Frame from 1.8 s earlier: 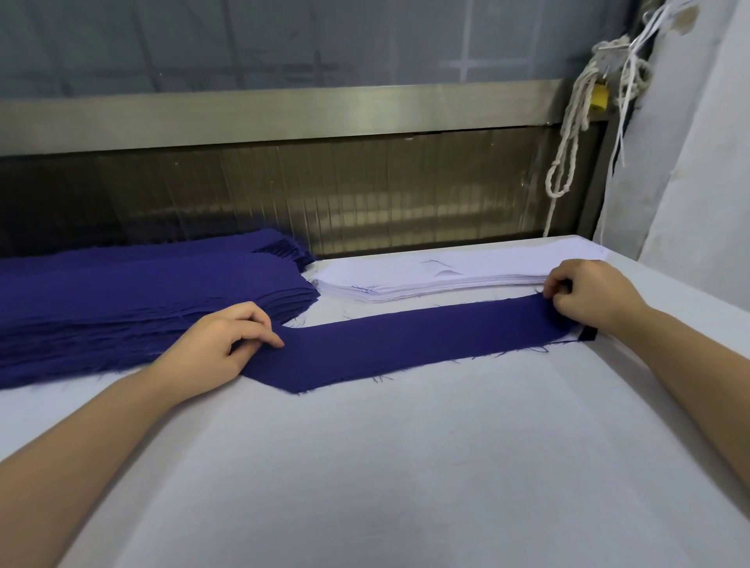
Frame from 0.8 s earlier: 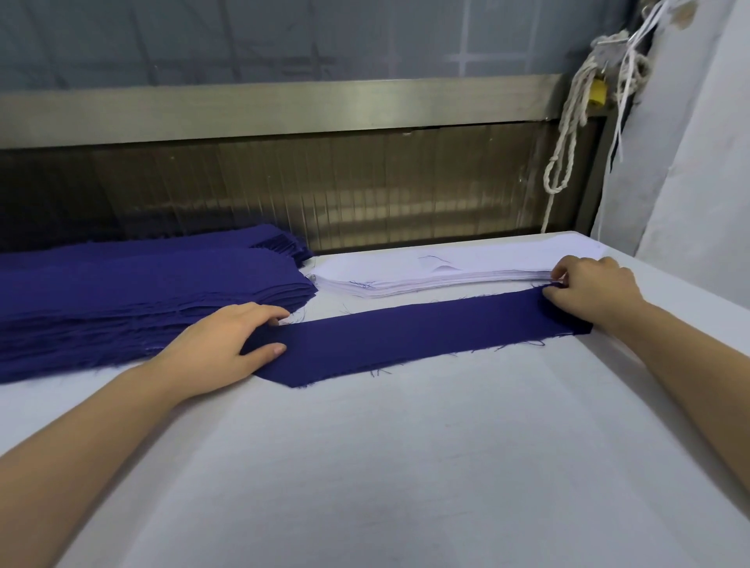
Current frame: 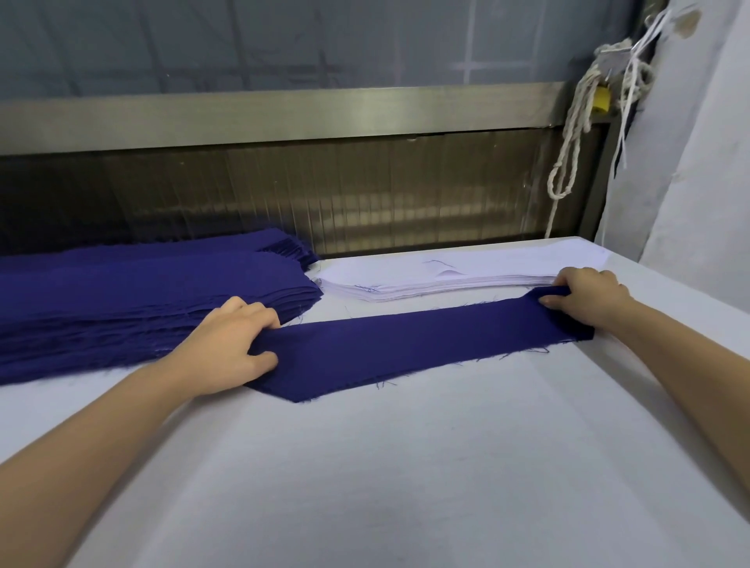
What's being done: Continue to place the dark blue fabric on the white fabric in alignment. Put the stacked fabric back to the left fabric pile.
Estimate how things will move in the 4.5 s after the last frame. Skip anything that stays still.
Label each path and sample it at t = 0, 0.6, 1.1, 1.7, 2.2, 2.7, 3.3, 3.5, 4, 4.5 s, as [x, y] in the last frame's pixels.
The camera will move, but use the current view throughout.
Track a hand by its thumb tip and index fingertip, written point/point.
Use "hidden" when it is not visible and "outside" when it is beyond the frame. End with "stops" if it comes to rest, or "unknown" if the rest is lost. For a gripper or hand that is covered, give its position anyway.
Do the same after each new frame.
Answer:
layered dark blue fabric strip: [422, 340] [380, 291] [272, 274] [173, 282] [170, 282] [168, 285] [131, 280] stops
dark blue fabric strip: [166, 247] [166, 247] [166, 247] [166, 247] [166, 247] [166, 247] [134, 252] [137, 249] [141, 244] [215, 244]
left hand: [277, 349]/[278, 335] [226, 280]/[226, 266] [96, 263]/[99, 248] outside outside/[2, 258] [137, 250]/[152, 239] [209, 245]/[206, 234] [224, 244]/[210, 223] [171, 225]/[181, 214] [256, 227]/[257, 225]
right hand: [540, 295]/[559, 295] [528, 254]/[536, 252] [398, 235]/[405, 222] [302, 249]/[307, 234] [300, 255]/[302, 243] [260, 236]/[248, 238] [259, 223]/[257, 231] [256, 205]/[251, 210] [279, 212]/[270, 215] [319, 227]/[297, 228]

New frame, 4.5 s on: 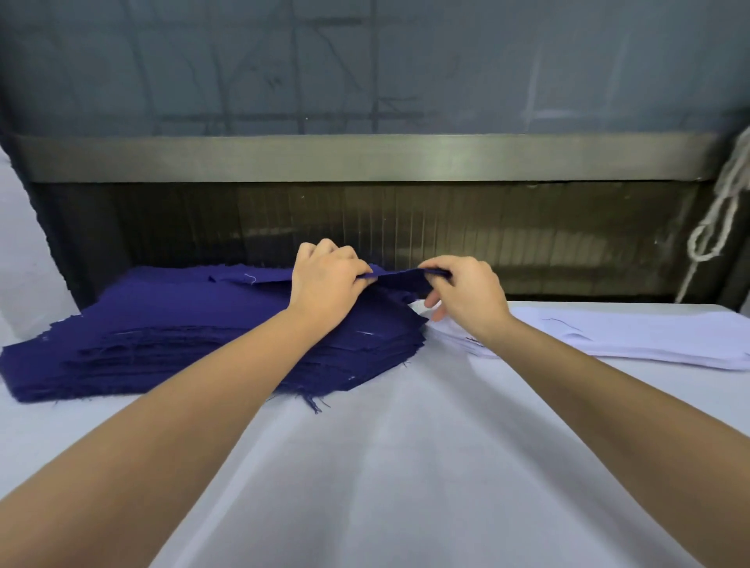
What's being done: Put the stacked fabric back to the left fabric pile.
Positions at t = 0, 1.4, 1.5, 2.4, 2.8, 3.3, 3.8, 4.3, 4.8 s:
dark blue fabric strip: [328, 278] [463, 368] [466, 367] [478, 379] [488, 384] [507, 394] [537, 393] [569, 402] [585, 402]
left hand: [374, 267]/[371, 263] [423, 377]/[423, 378] [424, 383]/[421, 382] [412, 391]/[423, 381] [432, 413]/[429, 389] [421, 400]/[425, 380] [423, 402]/[433, 379] [445, 404]/[467, 388] [450, 382]/[474, 381]
right hand: [438, 274]/[415, 271] [614, 353]/[599, 359] [636, 365]/[601, 349] [637, 364]/[595, 341] [579, 378]/[561, 362] [595, 380]/[592, 357] [610, 374]/[615, 356] [555, 349]/[541, 325] [509, 326]/[494, 323]

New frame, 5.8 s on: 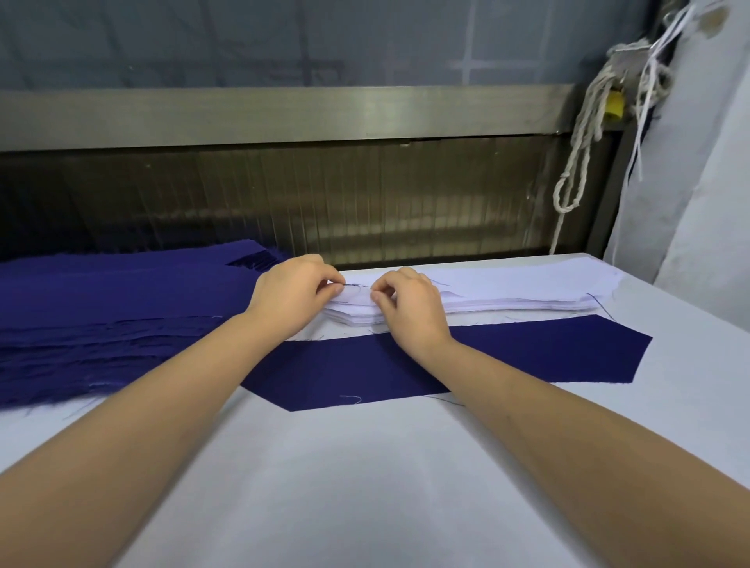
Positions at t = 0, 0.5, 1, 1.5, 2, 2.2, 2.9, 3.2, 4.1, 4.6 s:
white fabric strip: [463, 281] [460, 284] [459, 283] [457, 284] [456, 283] [457, 282] [452, 279] [442, 272] [414, 310] [402, 343]
left hand: [338, 275]/[344, 276] [324, 280]/[328, 286] [329, 284]/[335, 281] [333, 287]/[333, 285] [339, 280]/[335, 272] [328, 274]/[328, 266] [330, 263]/[343, 263] [325, 250]/[339, 249] [283, 348]/[290, 315] [266, 331]/[275, 332]
right hand: [379, 288]/[373, 294] [365, 291]/[361, 294] [370, 285]/[368, 294] [375, 286]/[367, 287] [377, 286]/[371, 285] [380, 279]/[373, 281] [372, 265]/[365, 257] [421, 249]/[426, 238] [537, 317]/[532, 280] [547, 323]/[522, 296]

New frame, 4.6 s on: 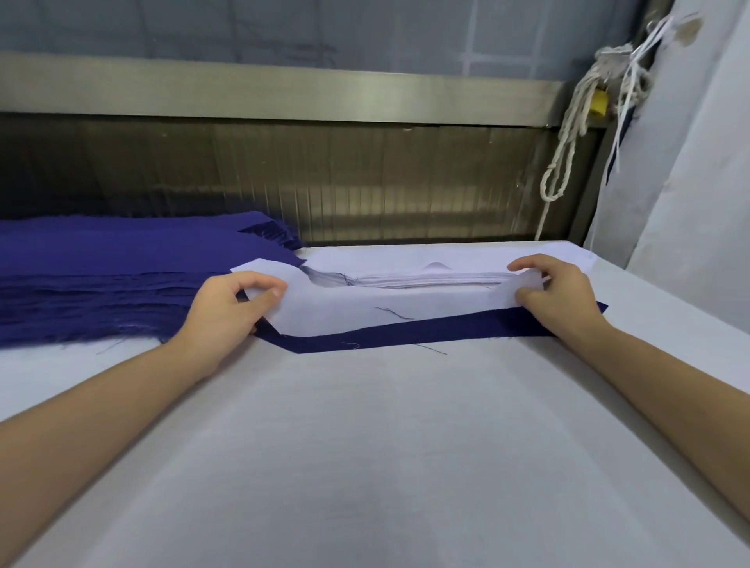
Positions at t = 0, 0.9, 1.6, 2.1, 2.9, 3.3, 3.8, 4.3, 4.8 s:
white fabric strip: [398, 306] [401, 310] [411, 315] [408, 314] [417, 320] stops
left hand: [279, 287]/[287, 287] [267, 309]/[277, 279] [268, 303]/[284, 289] [269, 314]/[279, 297] [278, 325]/[290, 302] [278, 327]/[291, 303] [278, 329]/[292, 306] [276, 332]/[293, 305] [269, 326]/[286, 317]
right hand: [527, 293]/[507, 268] [529, 294]/[520, 290] [556, 290]/[544, 289] [546, 287]/[528, 295] [571, 286]/[549, 301] [559, 301]/[553, 307] [563, 298]/[551, 302] [563, 300]/[550, 293] [578, 299]/[552, 279]

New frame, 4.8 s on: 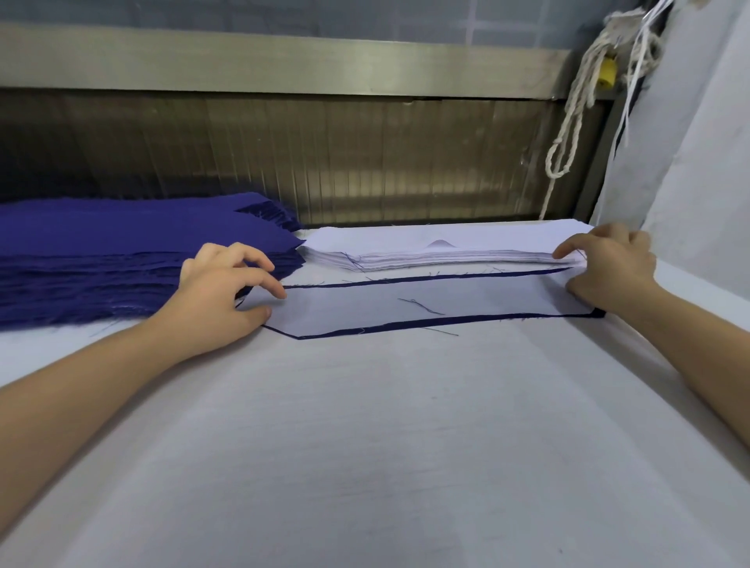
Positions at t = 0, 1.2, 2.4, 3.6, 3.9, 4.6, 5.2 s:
white fabric strip: [451, 238] [452, 238] [439, 234] [421, 292] [420, 292] [420, 293] [422, 298]
left hand: [268, 307]/[287, 297] [353, 236]/[353, 227] [320, 210]/[323, 216] [279, 274]/[295, 284] [267, 269]/[281, 271] [279, 295]/[294, 282] [266, 294]/[290, 287]
right hand: [586, 275]/[559, 255] [444, 222]/[439, 234] [481, 220]/[464, 211] [569, 268]/[543, 250] [582, 260]/[545, 251] [579, 256]/[548, 259] [586, 263]/[549, 264]

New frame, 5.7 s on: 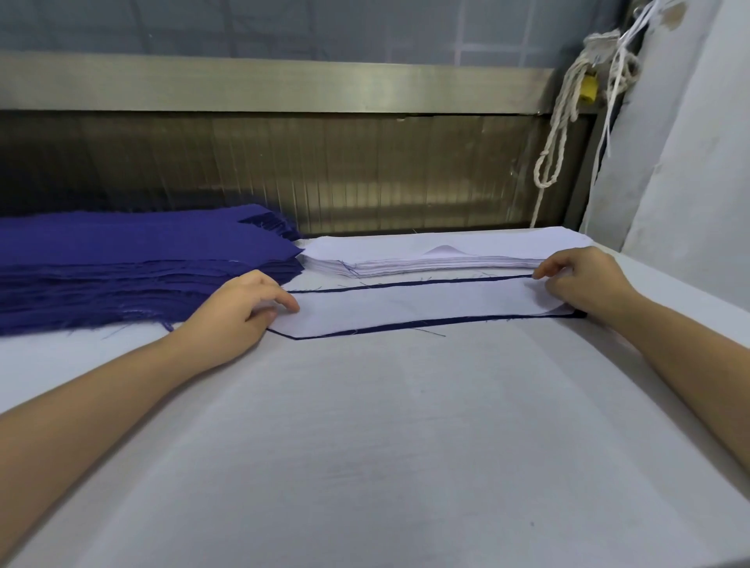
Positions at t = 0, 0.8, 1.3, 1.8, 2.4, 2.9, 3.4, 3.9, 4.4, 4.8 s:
white fabric strip: [416, 302] [419, 302] [421, 304] [393, 319] stops
dark blue fabric strip: [146, 217] [146, 217] [146, 217] [146, 217] [146, 217] [98, 212] [93, 211] [96, 204] [161, 190] [196, 202]
left hand: [270, 309]/[297, 305] [275, 306]/[292, 298] [277, 297]/[285, 298] [227, 236]/[239, 226] [208, 227]/[205, 213] [201, 215]/[186, 199] [201, 222]/[193, 208] [195, 226]/[170, 202] [208, 202]/[215, 190] [251, 235]/[270, 221]
right hand: [557, 276]/[536, 276] [570, 274]/[540, 277] [519, 276]/[503, 280] [354, 242]/[341, 244] [247, 214]/[231, 206] [241, 200]/[233, 198] [226, 173]/[220, 175] [250, 172]/[244, 176] [304, 196]/[290, 193] [365, 219]/[353, 215]

